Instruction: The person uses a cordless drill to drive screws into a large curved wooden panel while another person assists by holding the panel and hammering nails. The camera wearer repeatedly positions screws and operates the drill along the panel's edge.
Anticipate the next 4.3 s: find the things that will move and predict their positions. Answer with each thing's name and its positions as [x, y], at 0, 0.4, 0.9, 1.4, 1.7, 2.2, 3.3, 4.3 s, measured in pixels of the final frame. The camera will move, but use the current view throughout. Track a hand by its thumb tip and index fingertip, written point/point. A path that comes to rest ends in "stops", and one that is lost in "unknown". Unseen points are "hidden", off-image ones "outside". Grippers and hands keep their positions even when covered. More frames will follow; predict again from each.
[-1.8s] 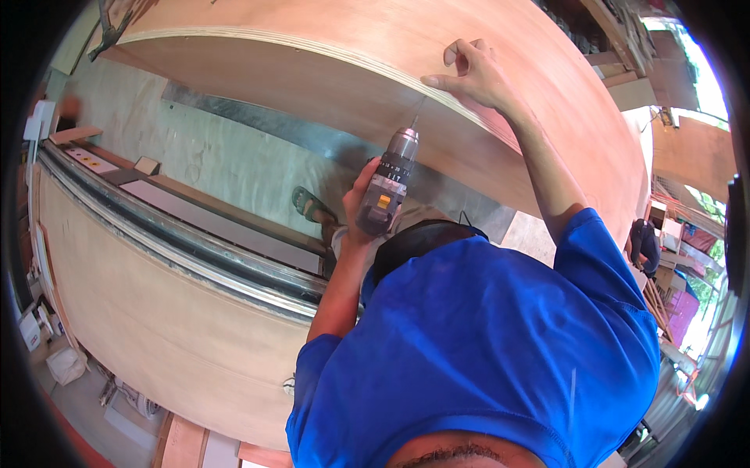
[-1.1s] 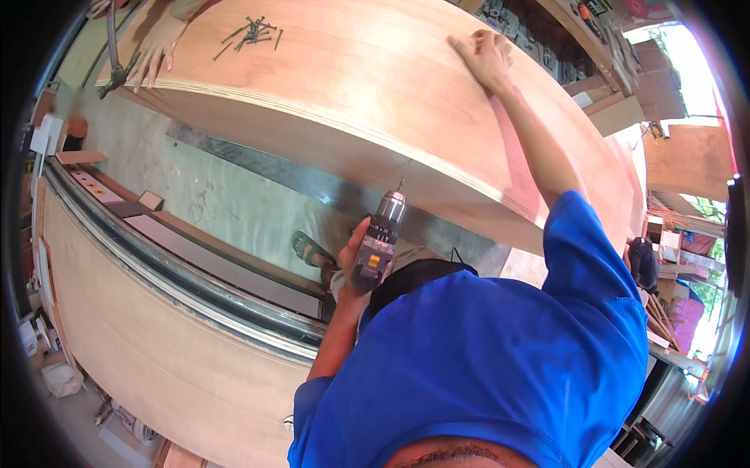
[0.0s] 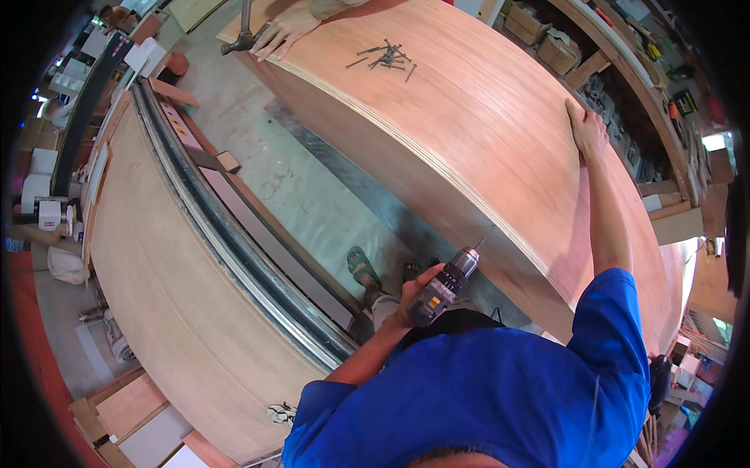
cordless drill: [442, 289] [437, 288] [436, 288] [435, 287] [437, 287] [440, 284] [374, 277] [330, 244]
left hand: [446, 303]/[440, 266] [444, 298]/[434, 266] [445, 303]/[430, 264] [442, 303]/[431, 265] [444, 301]/[432, 264] [450, 300]/[435, 260] [383, 290]/[369, 259] [338, 261]/[326, 224]
right hand: [568, 104]/[587, 110] [571, 105]/[590, 108] [570, 102]/[590, 105] [570, 102]/[591, 105] [570, 102]/[591, 106] [571, 104]/[591, 109] [465, 181]/[482, 145] [408, 194]/[394, 194]

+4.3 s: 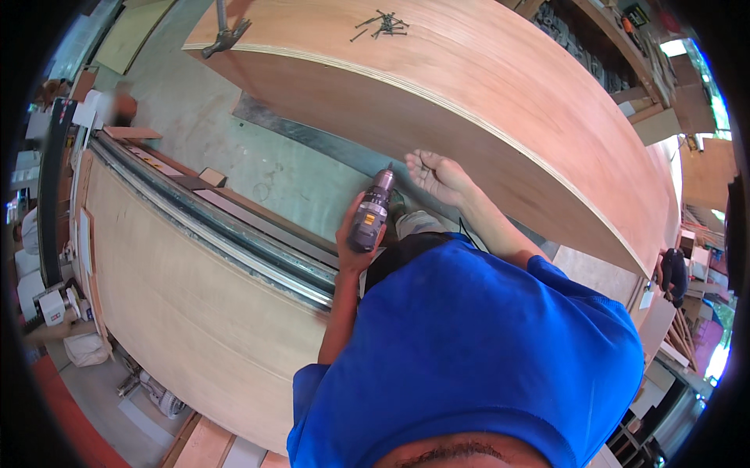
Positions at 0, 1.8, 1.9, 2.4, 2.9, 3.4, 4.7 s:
cordless drill: [371, 212] [407, 196] stops
black screw: [420, 159] [427, 134] [428, 134] [428, 135] [428, 131] [433, 134] [439, 137]
left hand: [383, 225]/[362, 194] [405, 202]/[399, 180] [404, 202]/[399, 181] [395, 198]/[400, 183] [413, 208]/[397, 179] [418, 205]/[397, 171] [409, 195]/[400, 174]
right hand: [426, 147]/[413, 151] [432, 126]/[419, 140] [432, 127]/[420, 141] [433, 127]/[420, 141] [434, 123]/[419, 138] [434, 136]/[440, 148] outside/[506, 9]

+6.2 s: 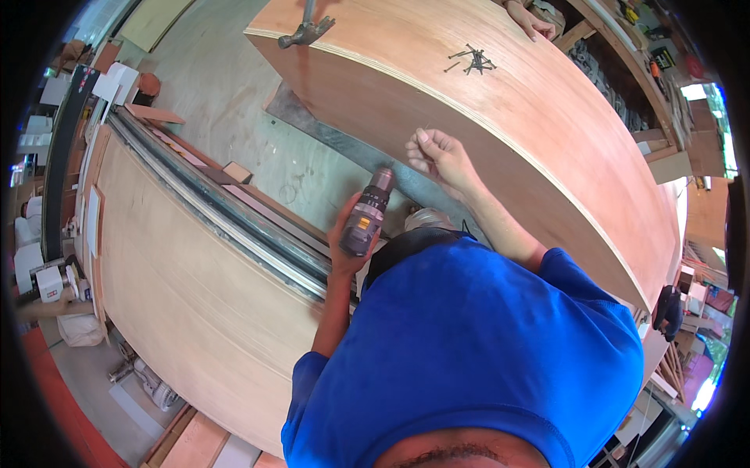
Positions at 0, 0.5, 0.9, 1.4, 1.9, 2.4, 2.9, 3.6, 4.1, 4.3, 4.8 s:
cordless drill: [367, 214] [370, 191] [375, 177] [388, 170] [387, 169] [386, 168] [387, 171] [390, 180] [401, 160] [399, 152] [333, 187]
black screw: [418, 140] [409, 139] [405, 120] [418, 116] [418, 114] [418, 113] [417, 120] [421, 127] [423, 110] hidden hidden
left hand: [377, 228]/[356, 195] [379, 209]/[363, 169] [384, 191]/[366, 155] [396, 181]/[380, 150] [397, 179]/[382, 148] [399, 177]/[381, 145] [401, 181]/[381, 150] [400, 188]/[382, 158] [415, 166]/[392, 136] [410, 164]/[391, 129] [344, 201]/[327, 170]
right hand: [422, 131]/[414, 140] [418, 131]/[409, 138] [411, 113]/[403, 122] [426, 110]/[415, 116] [424, 109]/[412, 115] [431, 121]/[431, 89] [541, 47]/[550, 51] [559, 51]/[573, 63] [559, 53]/[571, 63] [545, 47]/[558, 45] [444, 81]/[449, 77]

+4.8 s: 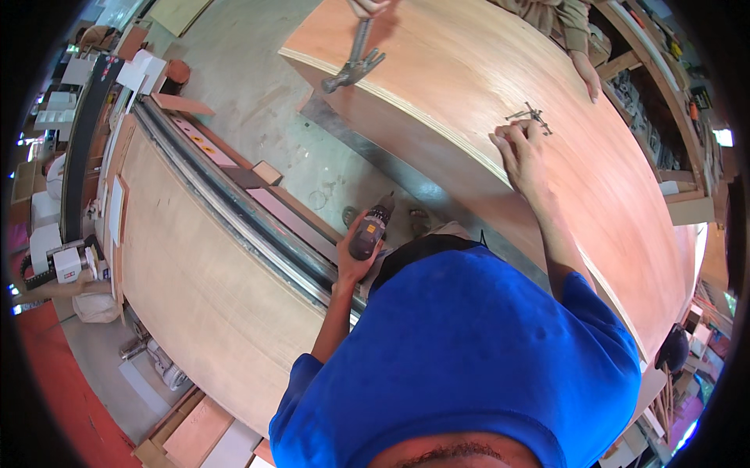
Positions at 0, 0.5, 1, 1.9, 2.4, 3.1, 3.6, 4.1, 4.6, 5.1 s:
cordless drill: [371, 228] [321, 206] [313, 191] [332, 182] [345, 180] [346, 173] [348, 174] [348, 177] [346, 176] [347, 171]
black screw: hidden [513, 128] [371, 156] [373, 129] [372, 122] [376, 116] [385, 118] stops
left hand: [381, 243]/[367, 211] [329, 221]/[317, 191] [318, 205]/[313, 169] [344, 197]/[326, 158] [357, 192]/[335, 161] [358, 180]/[339, 149] [362, 186]/[342, 153] [363, 187]/[341, 154] [359, 188]/[341, 155] [361, 181]/[348, 151]
right hand: [497, 138]/[502, 133] [514, 118]/[510, 125] [382, 150]/[379, 149] [378, 123]/[372, 124] [376, 116]/[367, 126] [382, 109]/[369, 118] [386, 117]/[394, 95] [397, 132]/[400, 97] [544, 35]/[555, 40] [495, 45]/[506, 48]

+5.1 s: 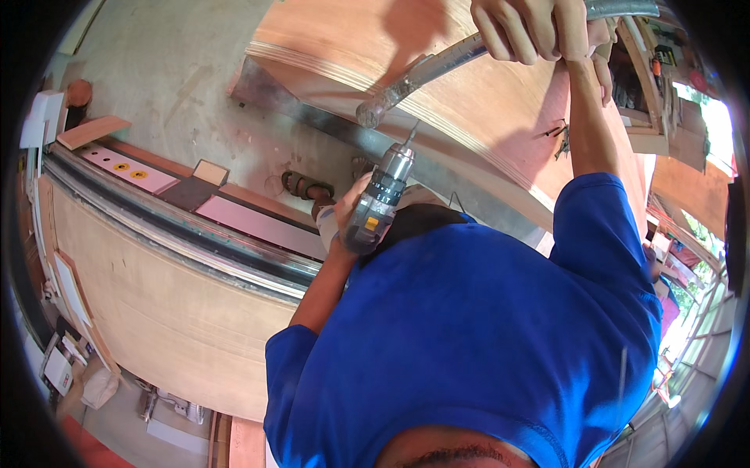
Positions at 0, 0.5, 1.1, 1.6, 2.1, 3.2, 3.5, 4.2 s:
cordless drill: [379, 201] [382, 189] [327, 214] [300, 213] [277, 172] [206, 181] [202, 206] [224, 198]
black screw: hidden hidden hidden hidden [563, 141] [403, 104] [313, 102] [298, 105]
left hand: [398, 210]/[374, 174] [395, 201]/[375, 168] [346, 219]/[319, 195] [323, 216]/[297, 207] [289, 186]/[266, 158] [218, 199]/[200, 164] [216, 220]/[191, 172] [244, 210]/[207, 161]
right hand: [509, 20]/[514, 21] [541, 23]/[543, 27] outside outside [563, 139]/[568, 142] [426, 125]/[408, 115] [328, 103]/[316, 96] [306, 99]/[298, 95]

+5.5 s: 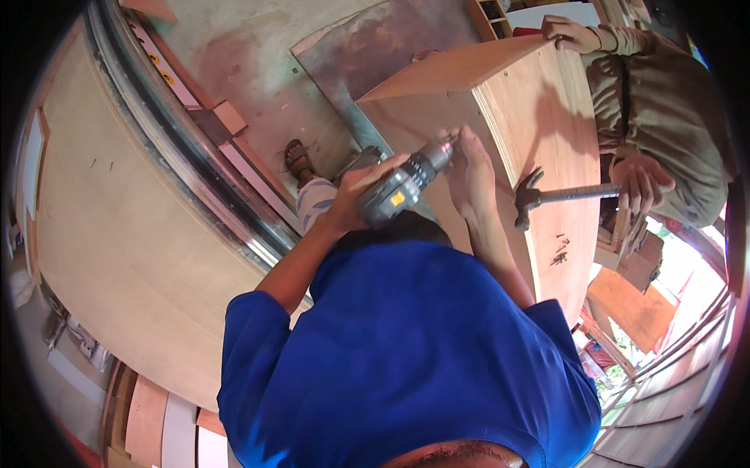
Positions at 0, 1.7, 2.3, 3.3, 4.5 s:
cordless drill: [403, 185] [339, 181] [379, 198] [388, 161] [386, 173]
black screw: [456, 136] [423, 136] [429, 148] [439, 115] [448, 132]
left hand: [402, 199]/[403, 155] [339, 195]/[338, 144] [379, 216]/[378, 168] [391, 189]/[397, 135] [384, 184]/[389, 145]
right hand: [471, 132]/[456, 132] [438, 138]/[422, 137] [440, 145]/[424, 146] [449, 118]/[431, 111] [458, 133]/[439, 130]

